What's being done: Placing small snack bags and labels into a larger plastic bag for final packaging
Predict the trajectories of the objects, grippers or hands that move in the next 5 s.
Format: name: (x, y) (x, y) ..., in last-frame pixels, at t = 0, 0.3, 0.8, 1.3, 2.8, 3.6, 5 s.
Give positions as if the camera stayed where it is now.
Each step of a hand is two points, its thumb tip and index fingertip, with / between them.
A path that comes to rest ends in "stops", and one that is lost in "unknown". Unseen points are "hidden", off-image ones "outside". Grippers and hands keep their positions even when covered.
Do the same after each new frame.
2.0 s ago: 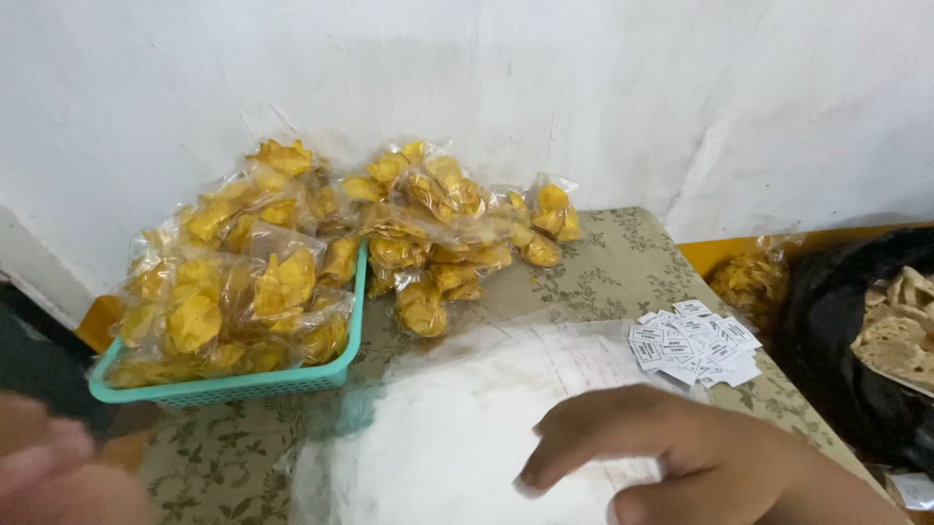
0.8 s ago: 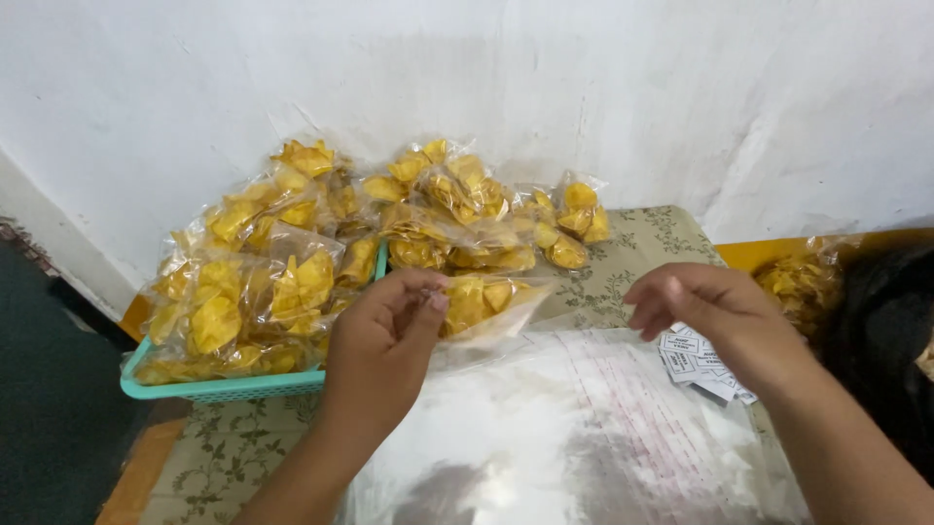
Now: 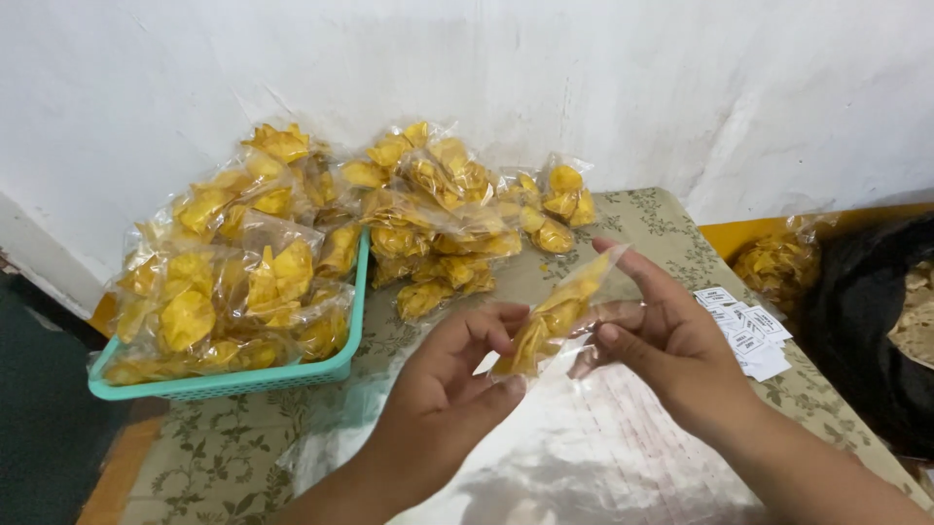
small clear bag of yellow chips: (552, 324) (536, 448) (404, 337) (382, 379) (429, 423) (417, 432) (457, 501)
large clear plastic bag: (540, 430) (540, 430) (540, 430) (533, 418) (541, 413) (557, 405) (528, 424)
left hand: (517, 391)/(504, 356) (526, 396)/(547, 359) (425, 317)/(431, 291) (396, 368)/(381, 371) (443, 406)/(440, 387) (427, 411)/(417, 403) (448, 498)/(461, 472)
right hand: (598, 335)/(602, 244) (617, 353)/(612, 299) (578, 309)/(591, 318) (560, 348)/(573, 343) (655, 300)/(658, 301) (688, 311)/(660, 307) (672, 482)/outside

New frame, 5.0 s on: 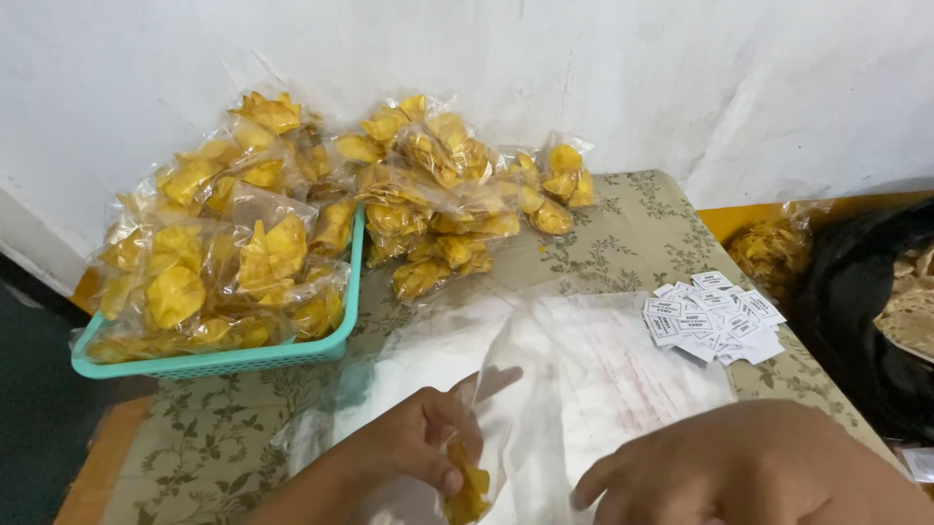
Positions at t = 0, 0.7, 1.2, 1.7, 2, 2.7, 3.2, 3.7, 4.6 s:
small clear bag of yellow chips: (466, 484) (423, 416) (423, 425) (403, 383) (447, 425) (464, 430) (470, 419) (451, 404) (436, 386)
large clear plastic bag: (547, 408) (554, 365) (551, 385) (531, 409) stops
left hand: (457, 482)/(469, 456) (436, 375)/(428, 384) (440, 386)/(429, 389) (416, 357)/(409, 353) (468, 415)/(445, 400) (489, 443)/(461, 422) (471, 427)/(471, 377) (467, 425)/(451, 367) (456, 412)/(432, 342)
right hand: (708, 470)/outside (642, 261)/(628, 244) (650, 272)/(639, 240) (593, 337)/(580, 313) (586, 319)/(576, 289) (596, 303)/(574, 304) (595, 376)/(578, 306) (604, 330)/(588, 311) (585, 326)/(577, 321)

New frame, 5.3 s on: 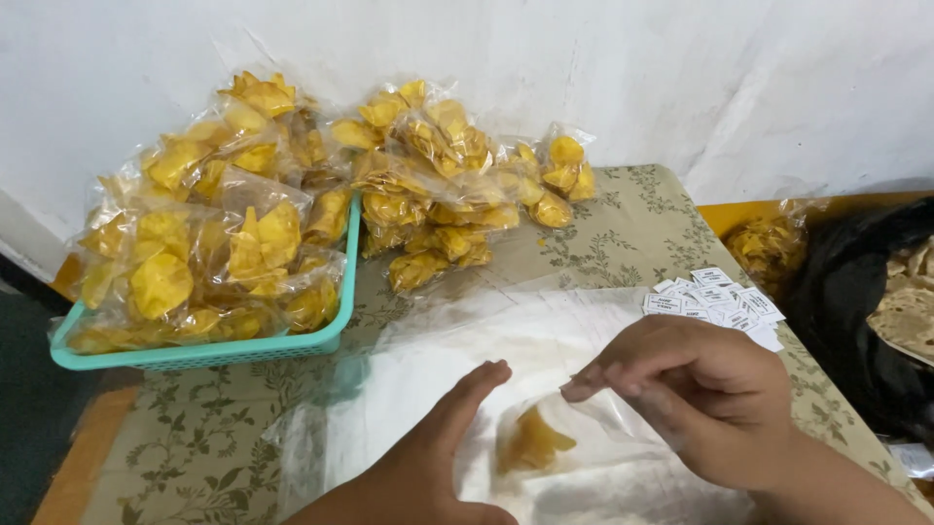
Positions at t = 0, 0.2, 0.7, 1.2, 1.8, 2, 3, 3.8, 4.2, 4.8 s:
small clear bag of yellow chips: (534, 440) (500, 462) (449, 389) (440, 386) (447, 389) (447, 390) (449, 388) (450, 387) (454, 392) (454, 393)
small white printed label: hidden hidden hidden (662, 300) (591, 300) (574, 313) (508, 368) (501, 364) (503, 379) (499, 385)
left hand: (514, 521)/(502, 371) (507, 509)/(516, 417) (465, 418)/(442, 368) (458, 412)/(430, 377) (477, 430)/(438, 366) (478, 432)/(440, 370) (464, 407)/(442, 357) (473, 415)/(444, 361) (481, 423)/(450, 365) (478, 415)/(457, 380)
right hand: (624, 378)/(610, 378) (642, 372)/(631, 381) (677, 289)/(679, 270) (661, 304)/(673, 288) (596, 299)/(579, 291) (592, 304)/(572, 284) (538, 351)/(523, 350) (523, 370)/(513, 351) (519, 368)/(515, 364) (513, 382)/(510, 372)

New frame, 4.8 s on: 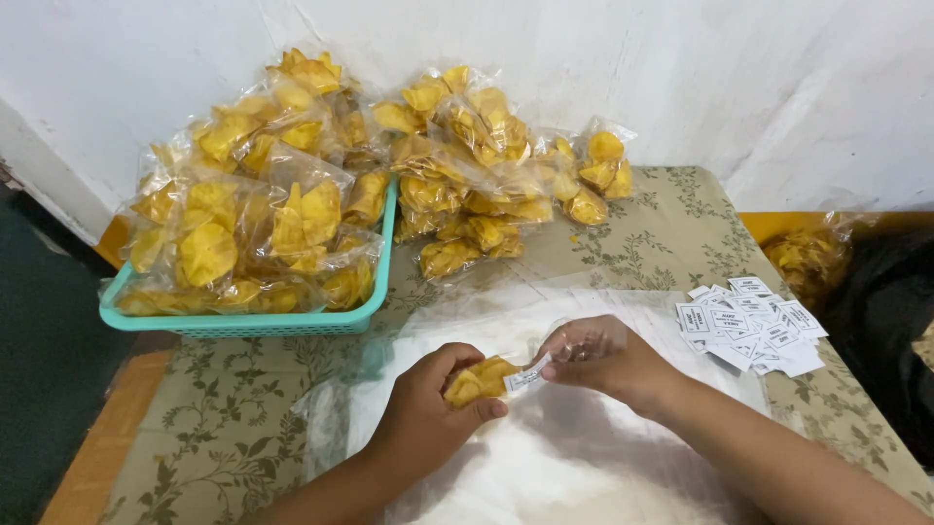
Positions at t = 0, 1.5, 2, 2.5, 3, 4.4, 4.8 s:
small clear bag of yellow chips: (482, 382) (529, 421) (514, 430) (627, 322) (714, 287) (752, 254) (679, 307)
large clear plastic bag: (558, 408) (558, 408) (558, 408) (558, 408) (568, 401) (561, 366) (554, 374)
small white printed label: (527, 378) (518, 427) (512, 431) (626, 306) (713, 270) (762, 228) (682, 283)
left hand: (505, 406)/(485, 369) (506, 412)/(505, 376) (503, 408)/(504, 398) (505, 418)/(503, 411) (492, 409)/(494, 418) (457, 356)/(460, 341) (460, 363)/(462, 346)
right hand: (542, 376)/(540, 365) (553, 383)/(547, 386) (547, 424)/(554, 345) (657, 282)/(641, 277) (742, 235)/(728, 262) (818, 197)/(795, 207) (719, 254)/(691, 257)

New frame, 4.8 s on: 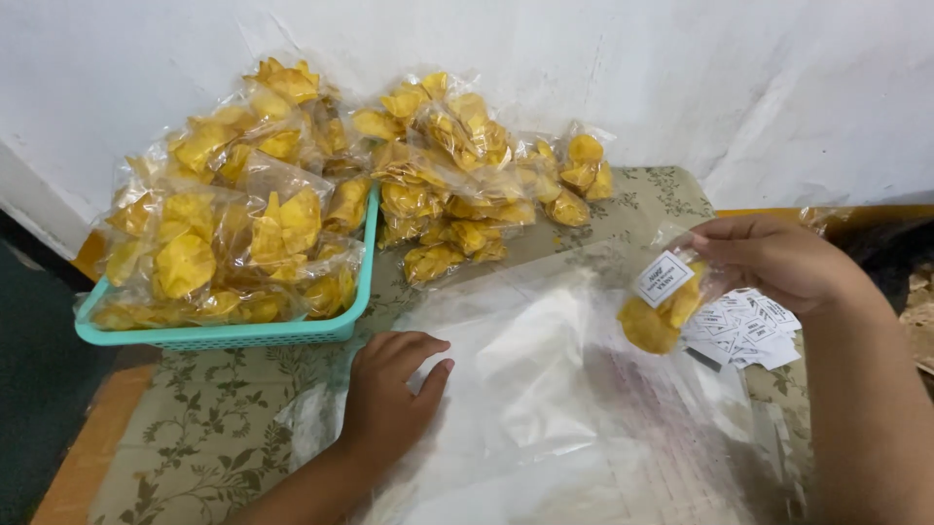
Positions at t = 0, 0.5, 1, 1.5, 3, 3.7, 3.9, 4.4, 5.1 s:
small clear bag of yellow chips: (661, 302) (562, 375) (481, 379) (487, 387) (468, 396) (474, 390) (471, 388) (466, 388) (471, 417)
large clear plastic bag: (540, 372) (545, 397) (540, 400) (557, 403) (575, 427) (572, 427) (579, 426) (576, 402) (555, 388)
small white printed label: (663, 279) (565, 350) (493, 366) (506, 370) (470, 393) (475, 381) (468, 379) (463, 376) (463, 390)
left hand: (447, 364)/(449, 347) (510, 446)/(507, 378) (562, 484)/(584, 440) (438, 354)/(390, 294) (490, 405)/(483, 358) (491, 405)/(473, 340) (483, 399)/(465, 339) (486, 402)/(464, 362) (475, 422)/(481, 364)
right hand: (697, 249)/(671, 253) (598, 337)/(575, 327) (554, 395)/(514, 345) (554, 371)/(529, 362) (518, 419)/(491, 396) (523, 416)/(524, 375) (553, 406)/(512, 371) (682, 246)/(660, 260) (628, 186)/(598, 199)

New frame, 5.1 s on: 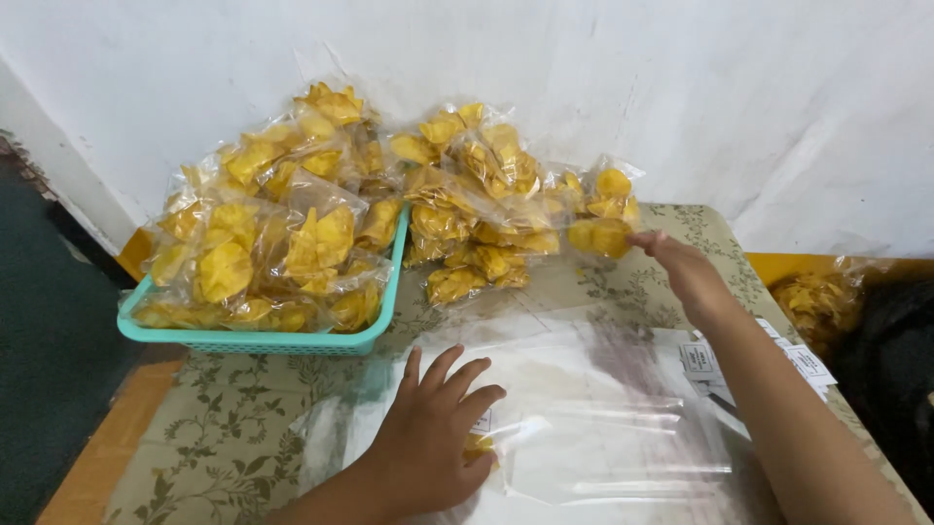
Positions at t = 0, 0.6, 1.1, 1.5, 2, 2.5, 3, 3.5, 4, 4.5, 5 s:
small clear bag of yellow chips: (598, 238) (592, 393) (608, 439) (543, 398) (543, 426) (541, 408) (516, 363) (501, 371) (504, 375) (497, 338) (503, 334)
large clear plastic bag: (576, 430) (632, 453) stops
small white printed label: hidden hidden hidden hidden hidden hidden hidden hidden (706, 341) (721, 260) (646, 319)
left hand: (492, 458)/(501, 398) (567, 435)/(577, 363) (558, 438)/(588, 380) (535, 476)/(565, 337) (550, 471)/(547, 427) (500, 443)/(509, 391) (521, 404)/(498, 311) (543, 423)/(493, 323) (542, 424)/(499, 332) (517, 382)/(483, 304) (520, 369)/(477, 296)
right hand: (660, 229)/(628, 239) (831, 384)/(671, 377) (656, 456)/(620, 402) (612, 467)/(594, 445) (810, 393)/(789, 374) (818, 369)/(819, 353) (835, 267)/(815, 271) (709, 362)/(698, 334) (682, 326)/(693, 320) (727, 254)/(726, 253) (749, 269)/(658, 301)

